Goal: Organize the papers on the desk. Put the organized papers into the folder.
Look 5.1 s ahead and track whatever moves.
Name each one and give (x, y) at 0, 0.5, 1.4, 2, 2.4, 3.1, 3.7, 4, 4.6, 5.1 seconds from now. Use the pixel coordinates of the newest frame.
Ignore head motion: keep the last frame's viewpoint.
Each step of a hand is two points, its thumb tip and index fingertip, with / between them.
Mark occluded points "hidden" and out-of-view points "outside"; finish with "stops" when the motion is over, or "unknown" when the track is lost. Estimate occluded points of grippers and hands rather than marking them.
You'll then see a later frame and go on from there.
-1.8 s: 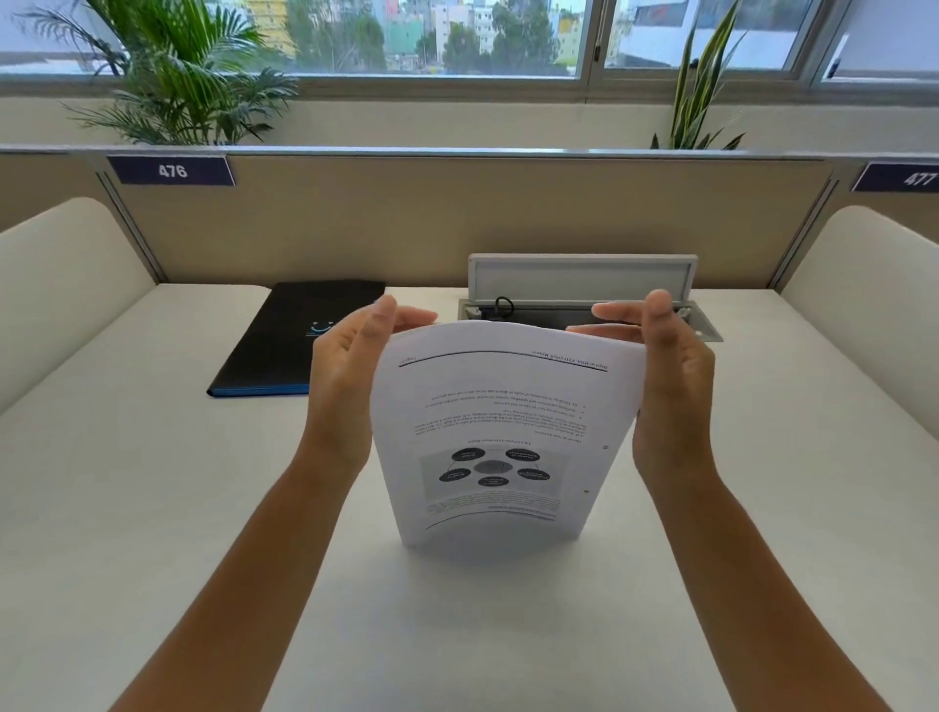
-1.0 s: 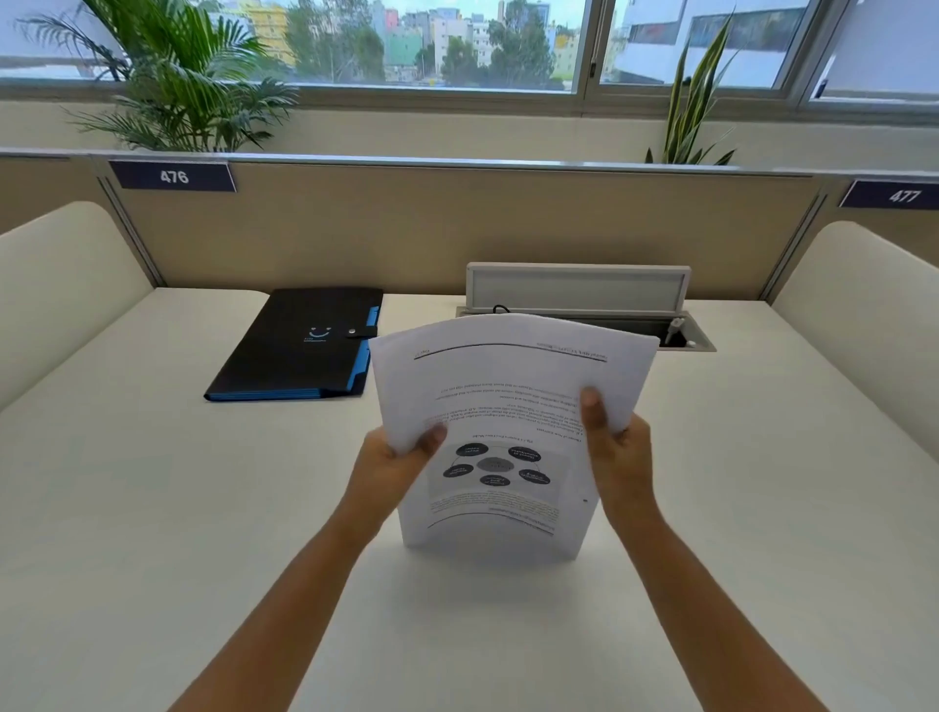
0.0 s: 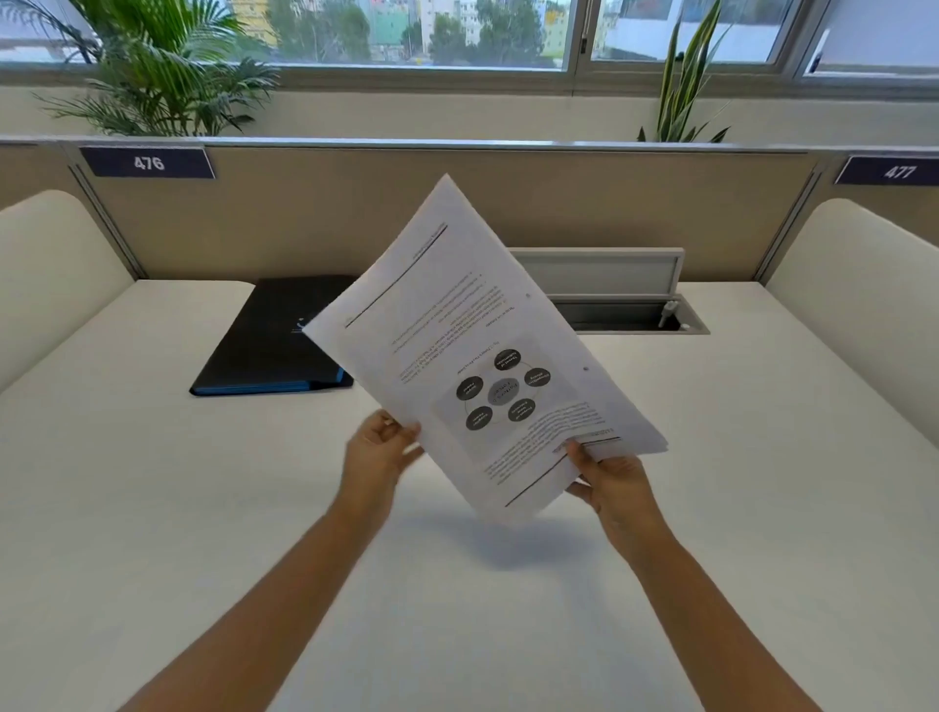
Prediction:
stack of printed white papers: (474, 361) (471, 444) (502, 409) (537, 433) (534, 435) (563, 433) (609, 465) (603, 463) (601, 463) (632, 427)
black and blue smiley folder: (285, 335) (285, 335) (285, 335) (285, 335) (294, 327) (347, 385) (398, 487) (400, 487) (406, 487) (428, 484)
left hand: (419, 426)/(417, 405) (375, 392)/(382, 381) (444, 450)/(439, 436) (325, 385)/(326, 352) (313, 388)/(319, 352) (369, 467)/(387, 425) (494, 535)/(454, 522) (488, 483)/(450, 460) (468, 458)/(470, 475) (533, 472)/(544, 477)
right hand: (566, 446)/(569, 419) (598, 435)/(578, 434) (531, 462)/(539, 436) (569, 472)/(568, 443) (567, 468)/(565, 443) (597, 470)/(595, 442) (661, 503)/(661, 465) (660, 504)/(658, 464) (657, 500)/(658, 461) (649, 490)/(649, 467)

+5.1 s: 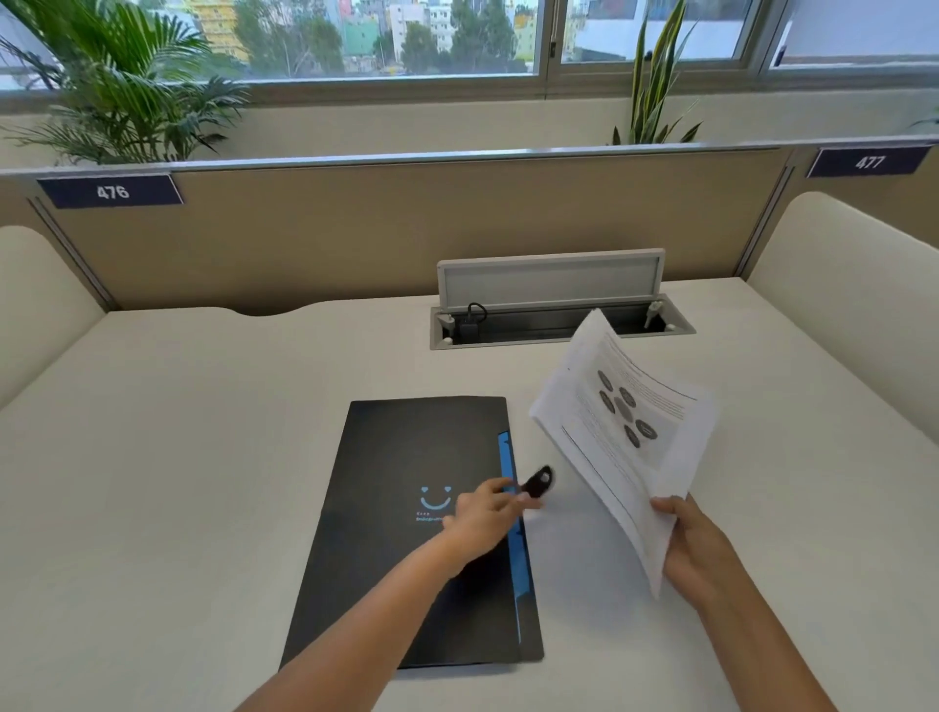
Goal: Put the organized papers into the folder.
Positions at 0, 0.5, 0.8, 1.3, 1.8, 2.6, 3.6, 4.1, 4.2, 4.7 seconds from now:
stack of printed white papers: (624, 437) (463, 415) (514, 431) (545, 435) (557, 476) (510, 492) (508, 480) (520, 448) hidden hidden
black and blue smiley folder: (418, 514) (426, 529) (424, 521) (423, 515) (397, 487) (379, 481) (383, 476) (450, 494) (455, 497) (458, 501)
left hand: (527, 492)/(539, 495) (547, 548)/(525, 508) (531, 579)/(523, 515) (515, 528)/(489, 490) (422, 471)/(428, 443) (440, 471)/(434, 428) (443, 458)/(433, 412) (492, 483)/(493, 432) (507, 479)/(504, 449) (530, 497)/(509, 459)
right hand: (646, 502)/(644, 478) (512, 472)/(508, 433) (562, 481)/(561, 448) (582, 489)/(589, 452) (598, 531)/(611, 484) (579, 536)/(576, 482) (578, 524)/(563, 475) (495, 487)/(489, 479) unknown

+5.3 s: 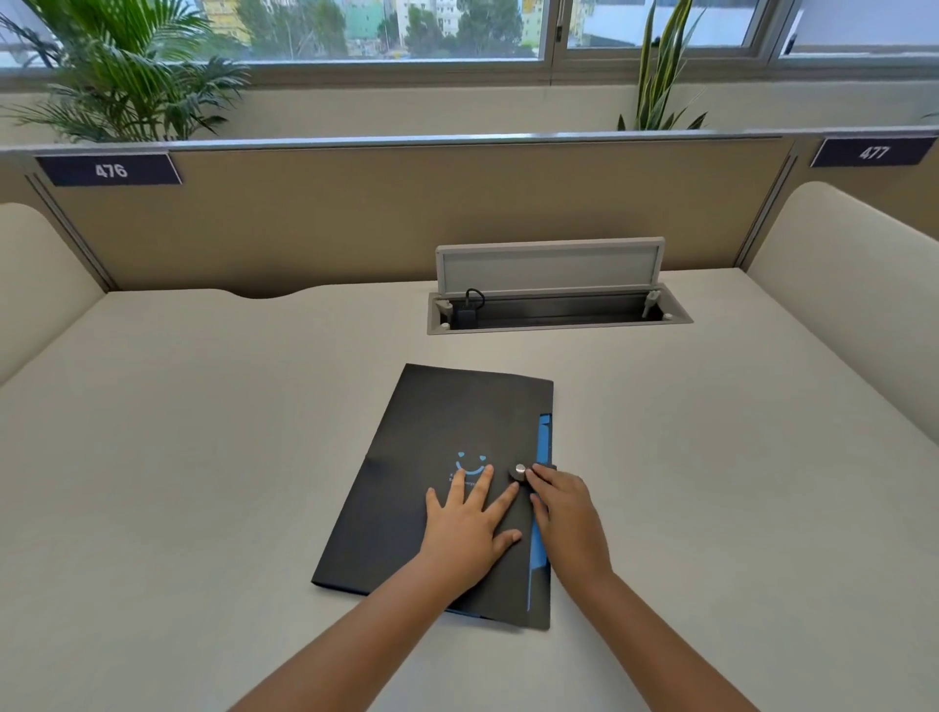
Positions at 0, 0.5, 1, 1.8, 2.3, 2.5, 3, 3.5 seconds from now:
black and blue smiley folder: (450, 480) (449, 480) (448, 481) (446, 483) (408, 471) (368, 455) (338, 394) (331, 377)
left hand: (519, 528)/(514, 477) (519, 527)/(513, 476) (518, 528)/(500, 474) (396, 485)/(357, 462) (321, 462)/(295, 452) (352, 472)/(336, 432) (371, 451)/(356, 417) (363, 431)/(351, 398)
right hand: (532, 491)/(527, 461) (526, 501)/(521, 453) (510, 503)/(507, 477) (528, 503)/(556, 530) (478, 515)/(500, 496) (414, 559)/(423, 490) (377, 466)/(391, 422) (376, 447)/(384, 406)

